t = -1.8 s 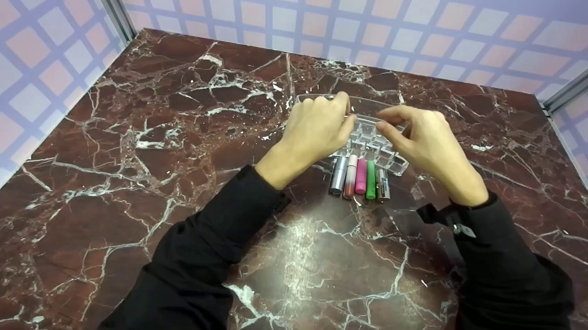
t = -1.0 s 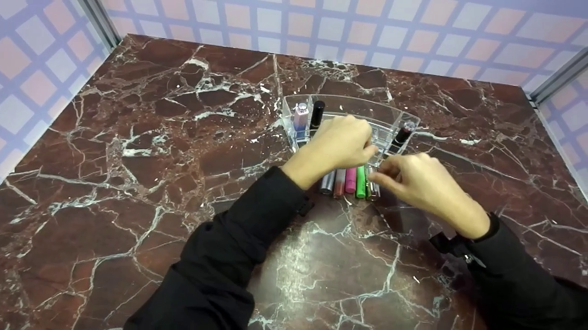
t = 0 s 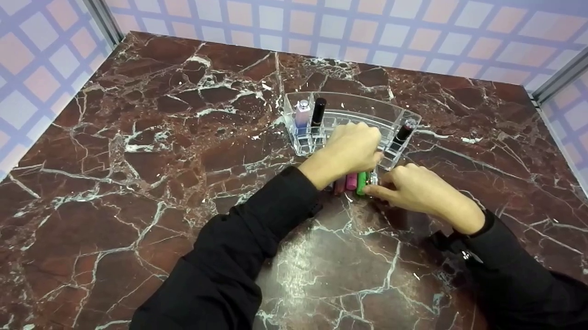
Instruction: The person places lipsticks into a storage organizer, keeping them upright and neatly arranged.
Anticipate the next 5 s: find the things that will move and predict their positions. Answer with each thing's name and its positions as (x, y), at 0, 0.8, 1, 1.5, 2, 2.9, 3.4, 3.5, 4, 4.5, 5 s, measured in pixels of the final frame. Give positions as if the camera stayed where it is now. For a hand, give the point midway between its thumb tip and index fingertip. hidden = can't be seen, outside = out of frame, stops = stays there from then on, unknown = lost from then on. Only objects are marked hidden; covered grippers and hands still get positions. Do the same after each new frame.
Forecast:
gold lipstick with clear cap: (373, 180) (372, 181) (372, 181) (373, 181) (373, 179) (372, 179) (377, 174) (378, 172) (384, 163) (391, 149) (392, 143)
left hand: (371, 152) (371, 156) (370, 156) (366, 157) (370, 155) (370, 151) (376, 147) (377, 147) (384, 139) (392, 127) (393, 126)
right hand: (374, 192) (373, 192) (372, 192) (371, 194) (371, 193) (376, 191) (380, 187) (381, 185) (386, 178) (386, 167) (384, 152)

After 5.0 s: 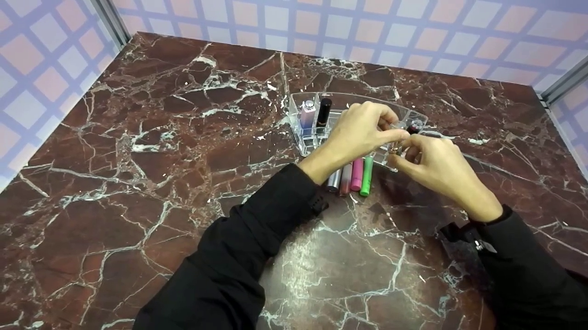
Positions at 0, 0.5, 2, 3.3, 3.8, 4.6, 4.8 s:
gold lipstick with clear cap: (398, 144) (399, 120) stops
left hand: (399, 127) (400, 116) (404, 115) (401, 115) stops
right hand: (390, 153) (393, 134) (397, 130) (398, 130) (397, 127) stops

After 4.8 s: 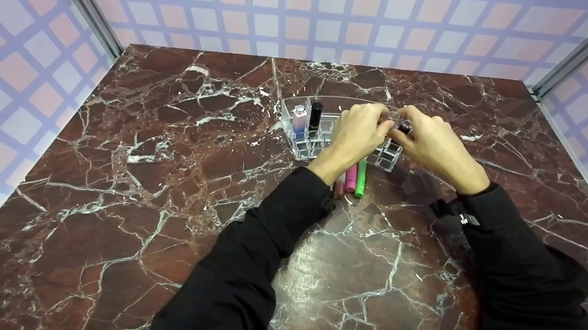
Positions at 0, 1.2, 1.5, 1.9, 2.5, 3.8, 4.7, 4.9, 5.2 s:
left hand: (387, 117) (335, 131) (321, 147) (324, 154) (325, 159) stops
right hand: (388, 123) (384, 129) (355, 157) (334, 181) (323, 179) (329, 189) stops

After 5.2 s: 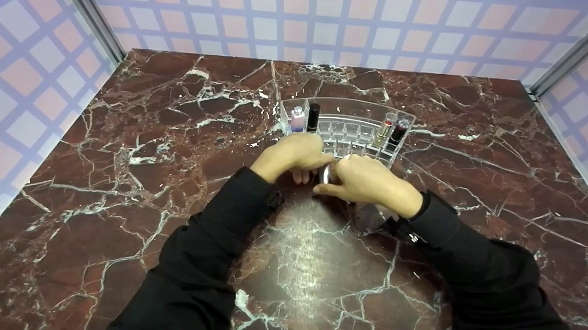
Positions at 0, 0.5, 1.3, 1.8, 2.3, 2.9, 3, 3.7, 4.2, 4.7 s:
silver lipstick tube: (325, 174) (326, 171) (327, 169) (327, 166) (329, 160) (331, 154) (331, 153) (332, 142) (332, 128) (334, 100)
left hand: (320, 161) (320, 158) (321, 154) (322, 152) (321, 147) (324, 140) (323, 139) (324, 126) (329, 115) (332, 94)
right hand: (326, 187) (327, 187) (328, 186) (328, 184) (329, 178) (332, 170) (332, 169) (329, 153) (324, 137) (322, 116)

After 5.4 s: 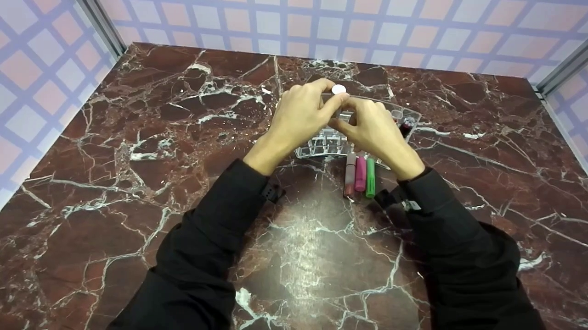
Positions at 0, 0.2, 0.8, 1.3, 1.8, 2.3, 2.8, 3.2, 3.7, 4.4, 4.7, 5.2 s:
silver lipstick tube: (338, 97) (339, 98) (338, 105) (337, 107) stops
left hand: (340, 90) (341, 90) (339, 99) (339, 102) (336, 101) (332, 104) (334, 107) (334, 101) (332, 109) (332, 107) (332, 103) (333, 99)

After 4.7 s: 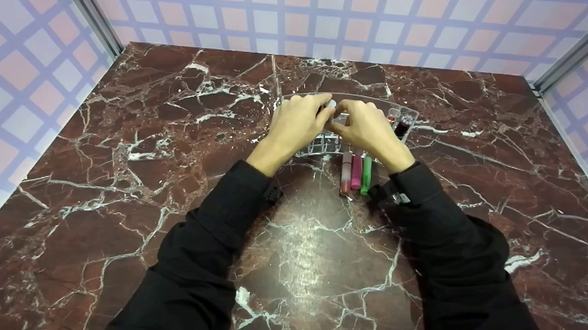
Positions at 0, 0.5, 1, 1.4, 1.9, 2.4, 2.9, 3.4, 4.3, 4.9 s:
left hand: (330, 102) (331, 97) (334, 97) (343, 102) (361, 125) (372, 172) (370, 181) (364, 179) (361, 191) (356, 186)
right hand: (327, 118) (328, 116) (340, 123) (353, 137) (366, 153) (373, 162) (372, 157) (372, 164) (373, 175) (370, 176)

